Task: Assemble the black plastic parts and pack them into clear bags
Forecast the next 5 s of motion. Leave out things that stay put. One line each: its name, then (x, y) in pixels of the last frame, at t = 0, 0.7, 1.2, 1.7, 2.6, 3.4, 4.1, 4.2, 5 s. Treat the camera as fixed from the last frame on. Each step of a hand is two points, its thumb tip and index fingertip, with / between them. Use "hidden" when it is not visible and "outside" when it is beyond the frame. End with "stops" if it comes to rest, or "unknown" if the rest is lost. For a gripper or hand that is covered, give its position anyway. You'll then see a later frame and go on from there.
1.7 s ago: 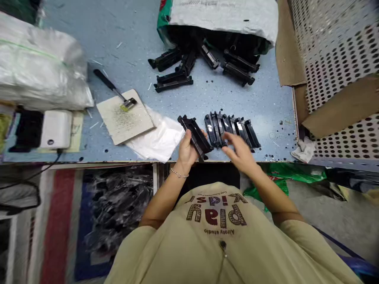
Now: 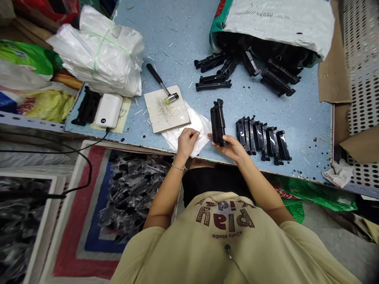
pair of black plastic parts: (218, 123) (203, 122) (229, 131) (209, 132) hidden hidden hidden hidden hidden
pair of black plastic parts: (243, 135) (243, 135) (243, 135) (243, 135) (243, 135) (243, 135) (236, 128) (245, 124) (229, 139)
clear plastic bag: (200, 133) (196, 136) (201, 131) (212, 131) hidden hidden hidden hidden hidden
clear plastic bag: hidden hidden hidden hidden (205, 142) (214, 142) (218, 148) (220, 148) (226, 146)
left hand: (199, 134)/(199, 136) (195, 130)/(194, 133) (191, 135)/(197, 127) (206, 154)/(219, 141) unknown
right hand: (220, 137)/(215, 136) (207, 135)/(206, 135) (230, 147)/(221, 146) (213, 140)/(211, 145) (210, 152)/(204, 146) (220, 142)/(220, 146) (234, 138)/(238, 129) (239, 137)/(240, 125) (239, 142)/(233, 137)

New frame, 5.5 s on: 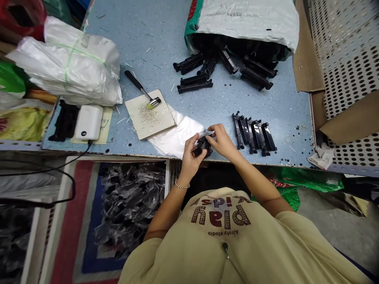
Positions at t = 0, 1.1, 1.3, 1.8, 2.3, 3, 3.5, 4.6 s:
pair of black plastic parts: (201, 146) (203, 137) (212, 137) (157, 185) hidden hidden hidden hidden
pair of black plastic parts: (240, 130) (240, 130) (240, 130) (240, 130) (240, 130) (222, 127) (203, 121) (203, 152)
clear plastic bag: (203, 140) (203, 131) (214, 131) (167, 182) hidden hidden hidden hidden
left hand: (206, 151)/(200, 134) (204, 142)/(197, 129) (211, 145)/(202, 126) (157, 180)/(156, 178) unknown
right hand: (206, 136)/(205, 133) (220, 139)/(214, 135) (218, 140)/(211, 140) (206, 154)/(202, 156) (215, 147)/(212, 147) (225, 142)/(225, 139) (207, 131)/(200, 137) (216, 154)/(209, 166)

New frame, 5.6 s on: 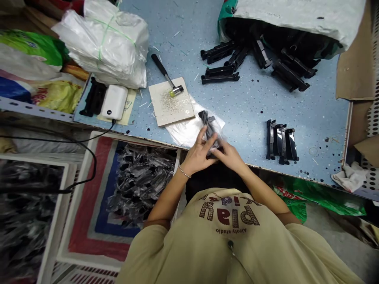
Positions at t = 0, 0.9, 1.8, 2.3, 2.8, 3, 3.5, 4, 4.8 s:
pair of black plastic parts: (274, 140) (274, 140) (223, 125) (220, 150) (208, 137) (191, 162) hidden hidden hidden
pair of black plastic parts: (288, 145) (288, 145) (288, 145) (288, 145) (288, 145) (288, 145) (288, 142) (247, 132) (220, 154)
clear plastic bag: hidden hidden (205, 130) (210, 126) (208, 132) (193, 160) hidden hidden hidden
left hand: (217, 155)/(219, 135) (173, 149)/(173, 145) (199, 134)/(204, 134) (201, 140)/(212, 129) (216, 157)/(219, 143) (179, 170)/(181, 165) (156, 159)/(156, 159) (209, 133)/(209, 135) (198, 135)/(207, 122)
right hand: (210, 151)/(211, 146) (251, 144)/(255, 135) (225, 133)/(219, 135) (226, 150)/(220, 161) (212, 160)/(210, 145) (231, 162)/(223, 153) (278, 152)/(290, 150) (251, 142)/(238, 142) (232, 155)/(219, 162)

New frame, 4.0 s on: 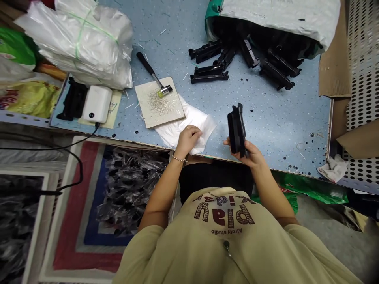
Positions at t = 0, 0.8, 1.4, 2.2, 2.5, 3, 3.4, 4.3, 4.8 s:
pair of black plastic parts: (237, 131) (210, 154) (207, 145) (211, 137) (210, 143) (212, 145) (216, 143) (220, 145) (214, 152)
clear plastic bag: (201, 129) (202, 127) (202, 129) (208, 129) (204, 134) (199, 132) (201, 127) (205, 129) (205, 128)
left hand: (201, 133)/(200, 136) (188, 136)/(197, 122) (189, 144)/(197, 130) (206, 146)/(202, 133) (184, 130)/(188, 133) (182, 126)/(186, 125) (184, 115)/(184, 111) (198, 123)/(202, 119) (209, 131)/(202, 131)
right hand: (241, 141)/(229, 141) (224, 154)/(211, 162) (212, 140)/(204, 146) (215, 139)/(212, 144) (217, 142)/(209, 148) (221, 143)/(211, 153) (222, 140)/(211, 149) (224, 143)/(215, 151) (219, 151)/(215, 158)

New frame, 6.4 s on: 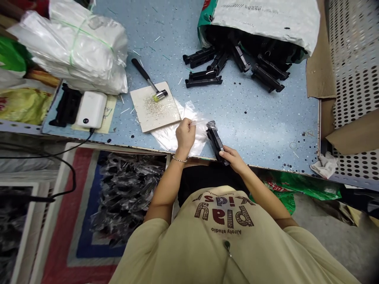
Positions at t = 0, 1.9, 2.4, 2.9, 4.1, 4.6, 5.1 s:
pair of black plastic parts: (216, 143) (231, 128) (245, 129) (250, 130) (251, 128) (237, 129) (227, 130)
clear plastic bag: (202, 129) (212, 132) (218, 131) (220, 131) (224, 130) (242, 141) (252, 139)
left hand: (192, 124)/(190, 129) (207, 137)/(207, 139) (214, 150)/(216, 149) (214, 149)/(217, 148) (213, 139)/(215, 121) (228, 139)/(228, 125) (227, 135)/(224, 123)
right hand: (219, 152)/(216, 151) (225, 137)/(227, 136) (228, 134)/(229, 137) (229, 136)/(233, 137) (238, 130)/(236, 132) (243, 130)/(222, 131) (251, 128)/(246, 125)

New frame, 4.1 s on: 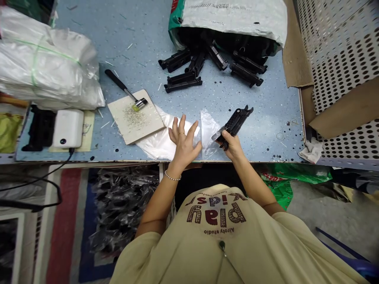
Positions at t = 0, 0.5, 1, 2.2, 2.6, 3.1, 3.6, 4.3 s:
pair of black plastic parts: (235, 125) (221, 129) (213, 130) (218, 128) (219, 129) (218, 130) stops
clear plastic bag: (209, 131) (229, 140) (238, 136) (253, 138) stops
left hand: (200, 141)/(199, 123) (213, 140)/(213, 126) (213, 136)/(210, 123) (217, 136)/(212, 123) (218, 137)/(213, 124) (217, 138)/(213, 125) (216, 137)/(213, 125) (216, 135)/(212, 125)
right hand: (221, 130)/(221, 131) (227, 129)/(208, 132) (235, 126)/(231, 123) (227, 123)/(227, 125) (228, 121)/(228, 122) (228, 120)/(229, 122) (223, 121)/(225, 114) (228, 115)/(224, 115)

